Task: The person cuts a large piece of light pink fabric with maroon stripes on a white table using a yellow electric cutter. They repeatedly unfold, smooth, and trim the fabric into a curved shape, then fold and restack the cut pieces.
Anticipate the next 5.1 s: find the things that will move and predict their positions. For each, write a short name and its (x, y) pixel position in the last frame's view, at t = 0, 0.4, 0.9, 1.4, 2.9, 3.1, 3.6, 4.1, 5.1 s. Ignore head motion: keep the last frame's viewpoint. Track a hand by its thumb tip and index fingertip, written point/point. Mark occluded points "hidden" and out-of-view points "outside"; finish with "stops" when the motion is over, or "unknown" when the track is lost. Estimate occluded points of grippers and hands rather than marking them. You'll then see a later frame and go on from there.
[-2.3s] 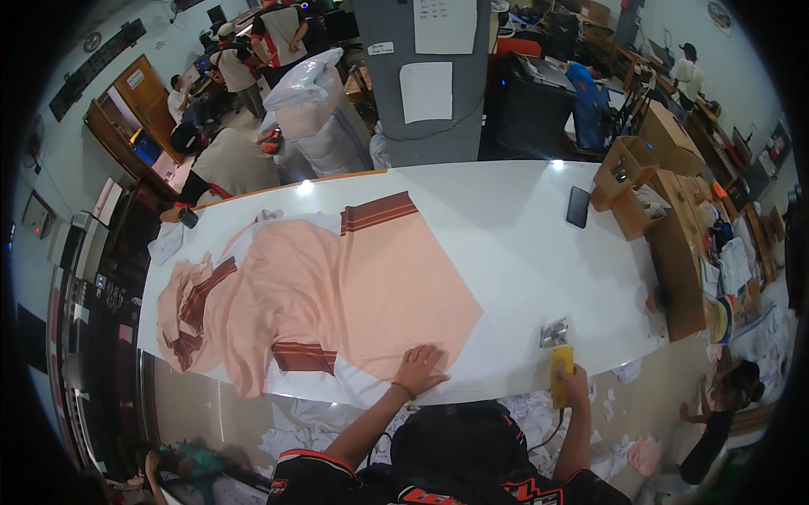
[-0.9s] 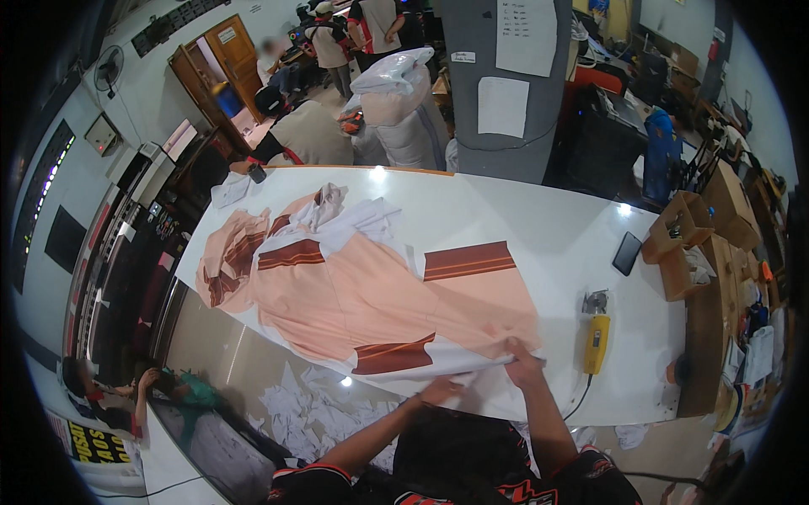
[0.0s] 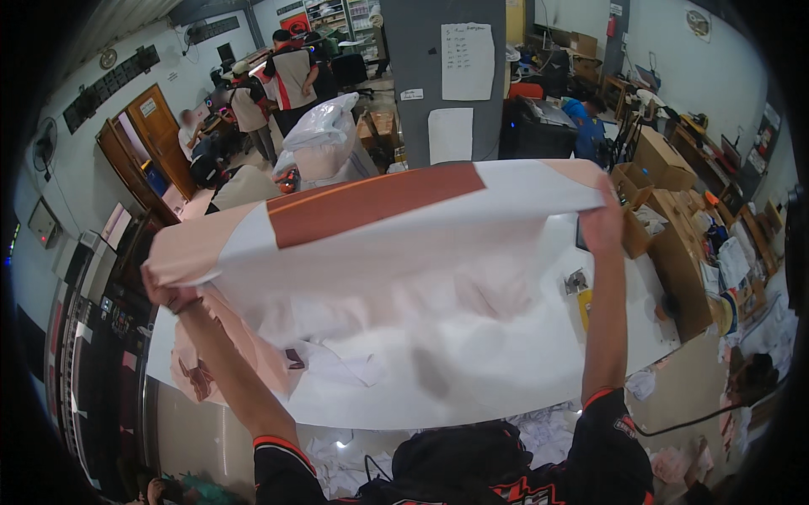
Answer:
yellow electric fabric cutter: (584, 300) (584, 300) (584, 300) (587, 297) (549, 390) (523, 412) (503, 397) (489, 381) (460, 336)
large pink fabric sheet with maroon stripes: (379, 234) (388, 290) (406, 303) (405, 305) (412, 330) (408, 324) (411, 330) (410, 324) (404, 323)
left hand: (147, 268)/(156, 246) (213, 387)/(218, 372) (279, 414)/(284, 417) (384, 378)/(375, 366) (387, 428)/(381, 417) (390, 422)/(383, 409) stops
right hand: (606, 179)/(590, 170) (588, 296)/(592, 292) (571, 316)/(575, 315) (581, 321)/(591, 320) (549, 425)/(565, 413) (533, 446)/(547, 429) (518, 424)/(536, 411) (512, 408)/(532, 392) (495, 368)/(514, 359)

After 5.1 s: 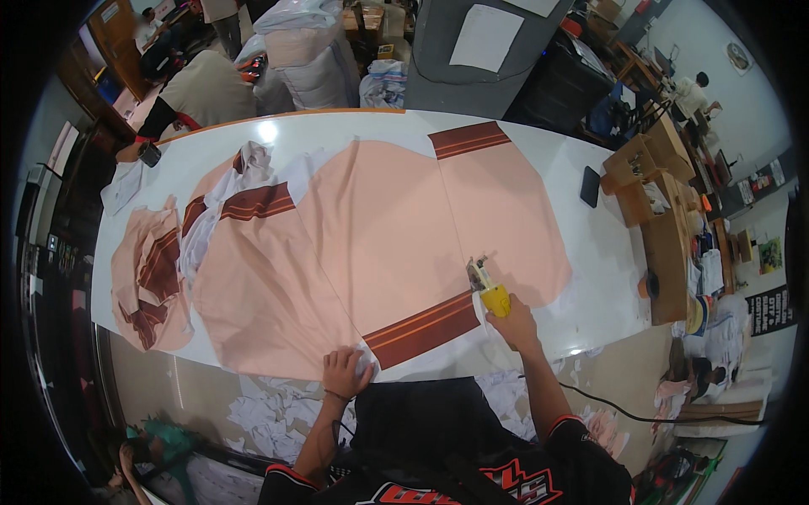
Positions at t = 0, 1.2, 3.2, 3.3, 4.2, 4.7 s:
yellow electric fabric cutter: (490, 293) (468, 195) (573, 283) (576, 292) (562, 354) (551, 356)
large pink fabric sheet with maroon stripes: (386, 246) (366, 235) (317, 205) (329, 202) (346, 234) (346, 234)
pink sleeve panel with maroon cuff: hidden hidden (499, 215) (499, 215) (465, 291) (405, 217)
left hand: (370, 364)/(362, 353) (374, 368)/(363, 358) (275, 241)/(262, 235) (303, 232)/(290, 222) (458, 284)/(470, 257) (372, 208)/(357, 180)
right hand: (489, 315)/(508, 306) (466, 213)/(482, 203) (564, 295)/(567, 296) (567, 305)/(569, 306) (554, 361)/(553, 362) (542, 365)/(542, 366)

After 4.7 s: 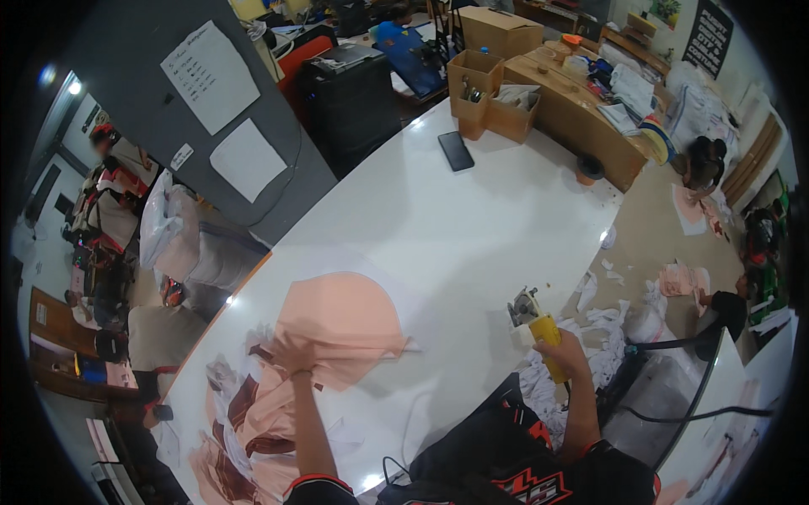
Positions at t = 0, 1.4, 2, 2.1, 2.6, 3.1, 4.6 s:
yellow electric fabric cutter: (541, 330) (526, 363) (510, 358) (509, 355) (501, 331) (492, 294) (416, 240)
pink sleeve panel with maroon cuff: (339, 328) (395, 332) (395, 333) (395, 334) (394, 335) (391, 334) (401, 347)
left hand: (315, 341)/(289, 331) (406, 402)/(376, 380) (403, 407)/(378, 388) (402, 407)/(378, 389) (400, 407)/(378, 392) (395, 407)/(374, 396) (424, 443)/(405, 449)
right hand: (537, 347)/(542, 342) (523, 382)/(542, 369) (509, 377)/(529, 362) (507, 375)/(527, 360) (500, 354)/(522, 336) (494, 316)/(511, 297) (434, 246)/(424, 225)

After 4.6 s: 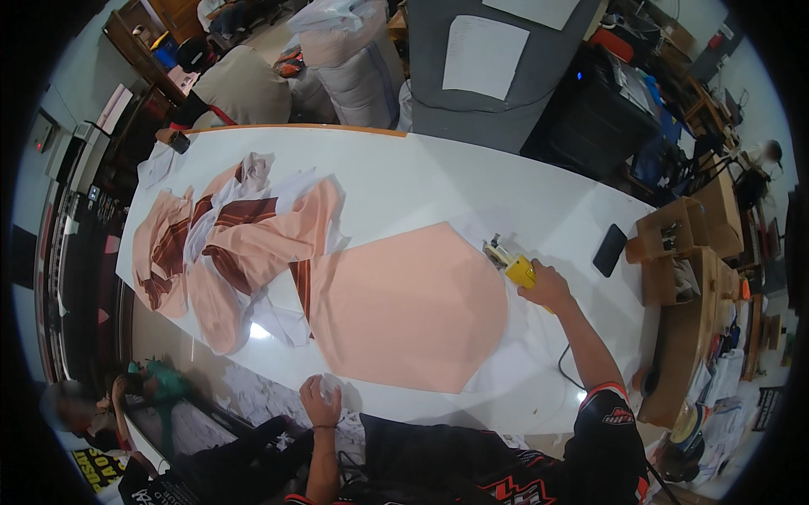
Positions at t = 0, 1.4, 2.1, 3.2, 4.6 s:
yellow electric fabric cutter: (517, 269) (551, 360) (546, 391) (595, 344) (560, 396)
large pink fabric sheet with maroon stripes: (259, 246) (259, 246) (259, 246) (247, 246) (217, 271)
pink sleeve panel with maroon cuff: (407, 307) (289, 295) (159, 254) stops
left hand: (336, 389)/(320, 378) (218, 262)/(214, 258) (415, 305)/(420, 283) (254, 339)/(246, 330) (235, 284)/(239, 279)
right hand: (522, 291)/(534, 267) (545, 362)/(548, 362) (536, 389)/(534, 391) (592, 341)/(596, 352) (292, 385)/(296, 370)

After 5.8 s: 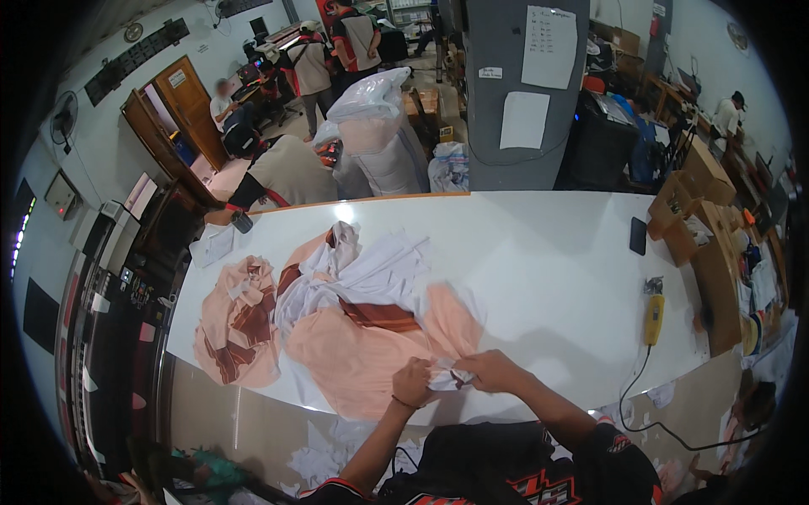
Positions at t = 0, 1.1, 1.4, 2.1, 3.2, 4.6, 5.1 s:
yellow electric fabric cutter: (654, 313) (654, 313) (654, 313) (654, 313) (654, 313) (653, 312) (627, 377)
large pink fabric sheet with maroon stripes: (373, 335) (452, 195) (463, 255) (473, 290) (496, 306) stops
left hand: (441, 375)/(427, 363) (203, 162)/(202, 157) (189, 259)/(193, 251) (347, 332)/(333, 323) (462, 265)/(448, 238) (450, 403)/(427, 384) (441, 405)/(430, 386)
right hand: (474, 383)/(460, 373) (672, 193)/(664, 175) (688, 280)/(687, 264) (597, 354)/(599, 345) (594, 387)/(608, 372) (643, 321)/(646, 324) (609, 395)/(620, 387)

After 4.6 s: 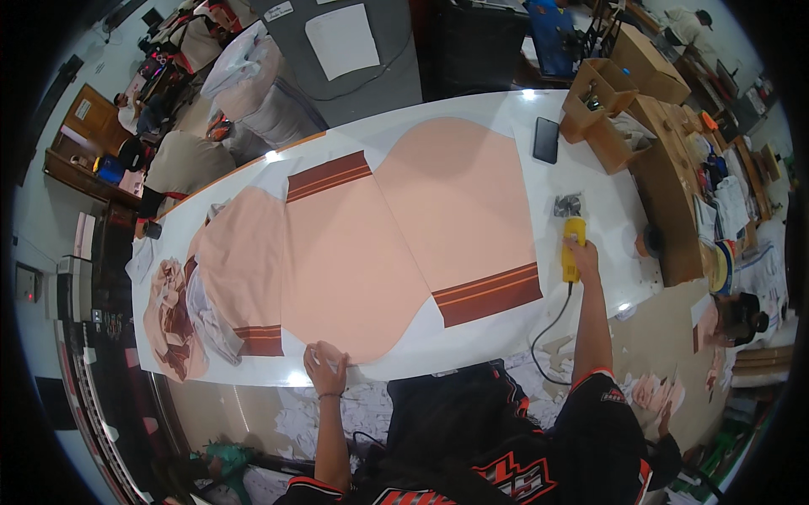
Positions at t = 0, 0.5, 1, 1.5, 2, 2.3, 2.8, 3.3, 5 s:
yellow electric fabric cutter: (573, 235) (519, 336) (441, 389) (410, 384) (413, 366) (414, 361) (413, 345) (393, 300) (360, 163)
left hand: (345, 358)/(318, 343) (336, 362)/(320, 345) (323, 350)/(307, 335) (327, 348)/(311, 331) (327, 348)/(310, 332) (328, 348)/(310, 332) (327, 349)/(309, 332) (327, 350)/(308, 333) (331, 358)/(314, 344)
right hand: (565, 243)/(572, 245) (520, 339)/(539, 327) (476, 388)/(501, 368) (458, 382)/(484, 362) (461, 368)/(485, 349) (466, 364)/(489, 342) (469, 353)/(486, 325) (451, 314)/(469, 286) (393, 182)/(408, 155)

